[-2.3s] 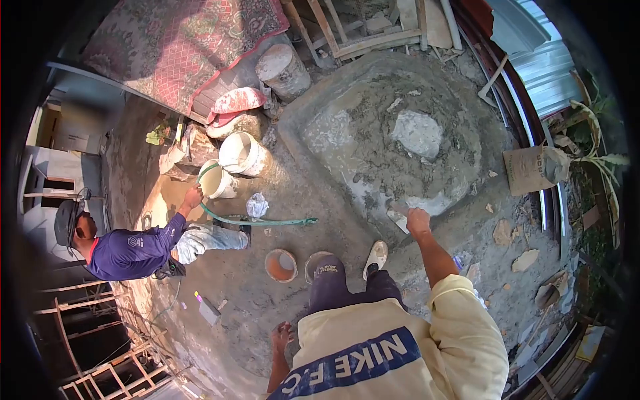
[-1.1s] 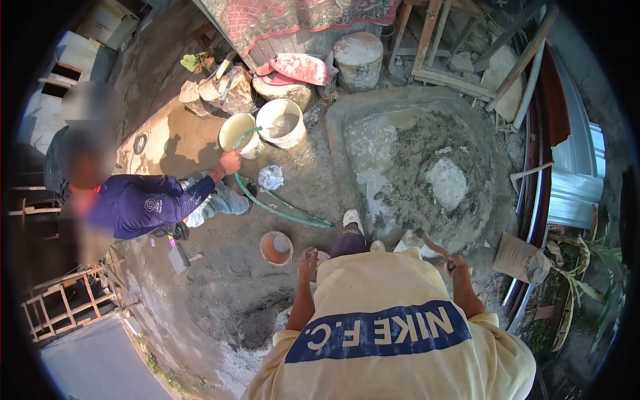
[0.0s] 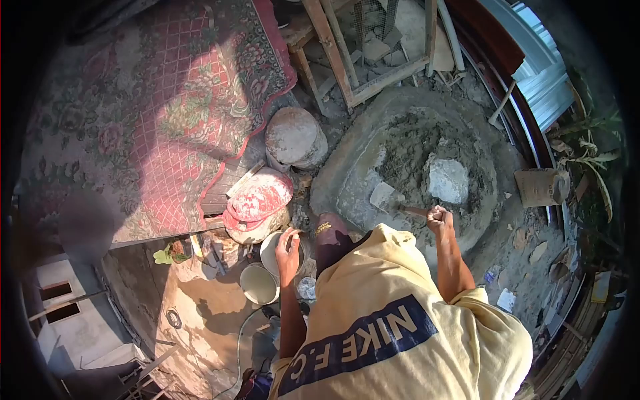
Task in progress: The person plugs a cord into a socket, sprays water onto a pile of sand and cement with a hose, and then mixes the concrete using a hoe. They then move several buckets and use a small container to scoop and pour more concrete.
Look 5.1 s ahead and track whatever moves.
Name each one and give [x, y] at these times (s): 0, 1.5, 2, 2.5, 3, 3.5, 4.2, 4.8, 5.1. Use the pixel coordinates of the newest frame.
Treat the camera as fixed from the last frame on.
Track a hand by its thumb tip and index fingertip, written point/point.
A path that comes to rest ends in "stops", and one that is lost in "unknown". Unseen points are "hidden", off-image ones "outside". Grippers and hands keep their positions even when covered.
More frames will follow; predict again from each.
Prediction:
hoe with wooden handle: [413, 211] [395, 178] [458, 211] [397, 201] [432, 202] [385, 197] [426, 201] [408, 215] [432, 219]
left hand: [298, 237]/[293, 230] [363, 170]/[376, 171] [403, 185]/[400, 180] [341, 175]/[341, 172] [368, 182]/[367, 180] [317, 185]/[314, 183] [381, 195]/[378, 193] [351, 188]/[349, 186] [392, 205]/[389, 202]
right hand: [437, 206]/[440, 208] [395, 173]/[389, 173] [449, 202]/[450, 206] [382, 189]/[382, 191] [417, 189]/[417, 192] [363, 185]/[366, 188] [416, 197]/[415, 202] [391, 198]/[393, 203] [422, 215]/[419, 219]

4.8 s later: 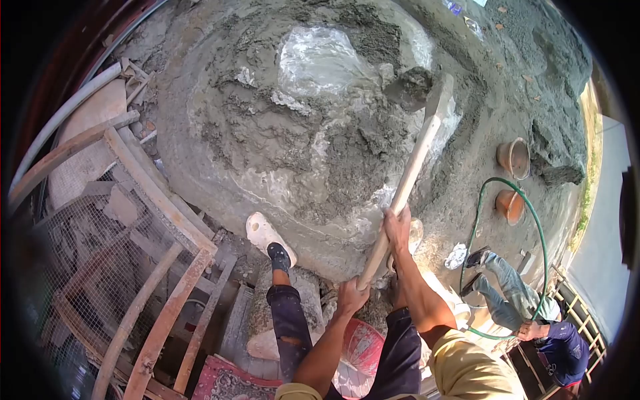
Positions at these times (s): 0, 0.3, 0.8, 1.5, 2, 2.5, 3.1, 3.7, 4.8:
hoe with wooden handle: [414, 168] [423, 118] [387, 216] [335, 124] [345, 195] [278, 103] [353, 197] [306, 111] [237, 134]
left hand: [369, 280]/[363, 279] [400, 208]/[391, 207] [358, 331]/[351, 327] [359, 252]/[355, 249] [381, 316]/[378, 321] [337, 235]/[335, 239] [385, 318]/[382, 318] [343, 202]/[340, 205] [312, 233]/[310, 237]
right hand: [386, 207]/[393, 199] [409, 134]/[414, 137] [366, 269]/[368, 266] [332, 170]/[339, 168] [349, 251]/[349, 253] [281, 157]/[284, 157] [355, 257]/[355, 262] [309, 127]/[318, 123] [243, 156]/[250, 152]

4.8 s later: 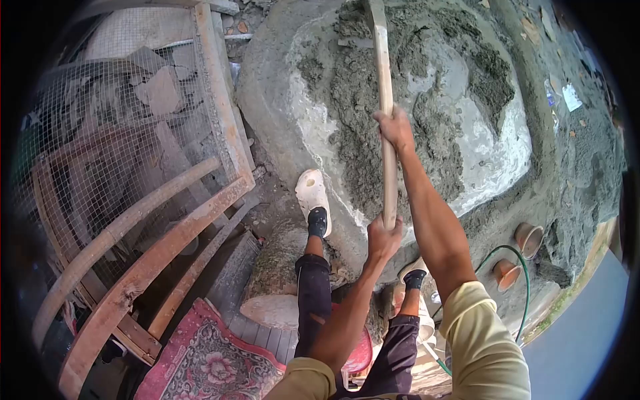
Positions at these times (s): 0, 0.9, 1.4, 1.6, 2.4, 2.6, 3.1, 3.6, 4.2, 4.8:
hoe with wooden handle: [385, 95] [428, 126] [403, 119] [366, 55] [409, 202] [434, 203] [406, 88] [419, 119] [378, 45] [416, 209]
left hand: [401, 221]/[394, 223] [391, 276]/[385, 275] [374, 249]/[367, 242] [367, 183]/[362, 183] [439, 330]/[436, 329] [433, 345]/[430, 340] [417, 198]/[413, 205] [401, 258]/[397, 260] [406, 144]/[402, 150] [388, 335]/[383, 330]
right hand: [377, 117]/[382, 117] [399, 183]/[401, 186] [380, 153]/[386, 150] [356, 90]/[367, 80] [406, 248]/[413, 241] [420, 259]/[427, 247] [401, 105]/[404, 111] [399, 174]/[406, 161] [377, 66]/[391, 53] [394, 249]/[404, 240]

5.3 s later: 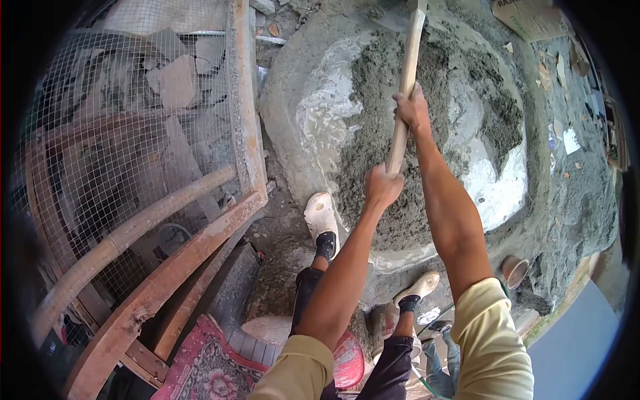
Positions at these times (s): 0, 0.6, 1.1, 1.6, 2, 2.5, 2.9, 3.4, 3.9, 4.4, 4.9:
hoe with wooden handle: [409, 75] [401, 209] [486, 244] [493, 241] [438, 255] [426, 260] [490, 225] [442, 259] [491, 205] [453, 272] [474, 276]
left hand: [398, 179]/[393, 178] [405, 320]/[402, 320] [423, 327]/[419, 324] [454, 282]/[445, 275] [369, 320]/[362, 315] [343, 344]/[338, 341] [428, 292]/[424, 289] [412, 358]/[406, 358] [443, 312]/[439, 308] [440, 374]/[437, 364] [359, 324]/[359, 314]
right hand: [396, 98]/[408, 91] [395, 233]/[403, 225] [470, 258]/[474, 254] [480, 235]/[481, 237] [425, 253]/[425, 252] [406, 271]/[406, 272] [477, 227]/[476, 226] [427, 279]/[427, 278] [476, 221]/[478, 221] [438, 281]/[437, 282] [451, 274]/[449, 276]

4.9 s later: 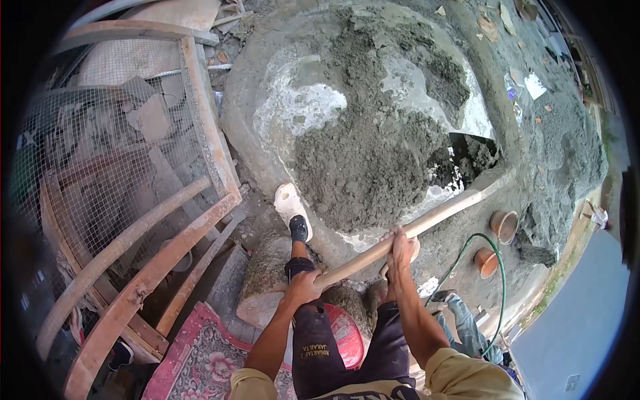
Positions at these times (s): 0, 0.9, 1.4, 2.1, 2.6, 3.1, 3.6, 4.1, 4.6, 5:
hoe with wooden handle: [425, 222] [453, 148] [429, 132] [443, 56] [404, 115] [415, 185] [445, 257] [403, 365] [379, 7] outside
left hand: [323, 285]/[323, 276] [398, 244]/[393, 242] [401, 198]/[396, 199] [419, 117]/[412, 119] [383, 195]/[377, 194] [355, 299]/[350, 296] [273, 357]/[268, 348] [75, 367]/[71, 348] unknown
right hand: [398, 224]/[398, 227] [429, 171]/[440, 163] [415, 146]/[416, 148] [425, 77]/[445, 71] [391, 134]/[400, 133] [375, 233]/[379, 235] [481, 174]/[483, 184] [470, 225]/[472, 241] [427, 58]/[428, 68] outside

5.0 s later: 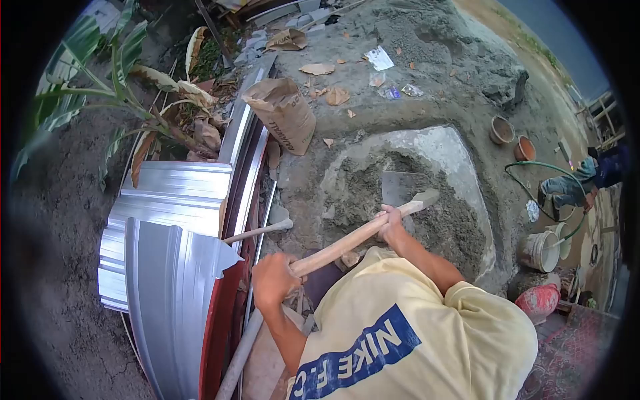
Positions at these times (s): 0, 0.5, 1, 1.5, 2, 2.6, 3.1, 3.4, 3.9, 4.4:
hoe with wooden handle: [368, 230] [382, 195] [348, 161] [359, 162] [382, 68] [400, 49] [428, 58] [431, 59] [466, 89] [465, 183]
left hand: [303, 279]/[297, 265] [315, 151]/[322, 146] [301, 97]/[313, 96] [315, 99]/[326, 96] [339, 30]/[346, 33] [388, 9]/[395, 12] [447, 23]/[453, 28] [466, 35]/[469, 41] [492, 70]/[494, 76] [461, 132]/[460, 128]
right hand: [383, 206]/[386, 210] [409, 208]/[406, 214] [383, 199]/[377, 204] [392, 205]/[387, 208] [403, 99]/[398, 97] [413, 94]/[407, 90] [418, 95]/[413, 90] [412, 89]/[410, 83] [450, 107]/[450, 106] [464, 179]/[461, 179]

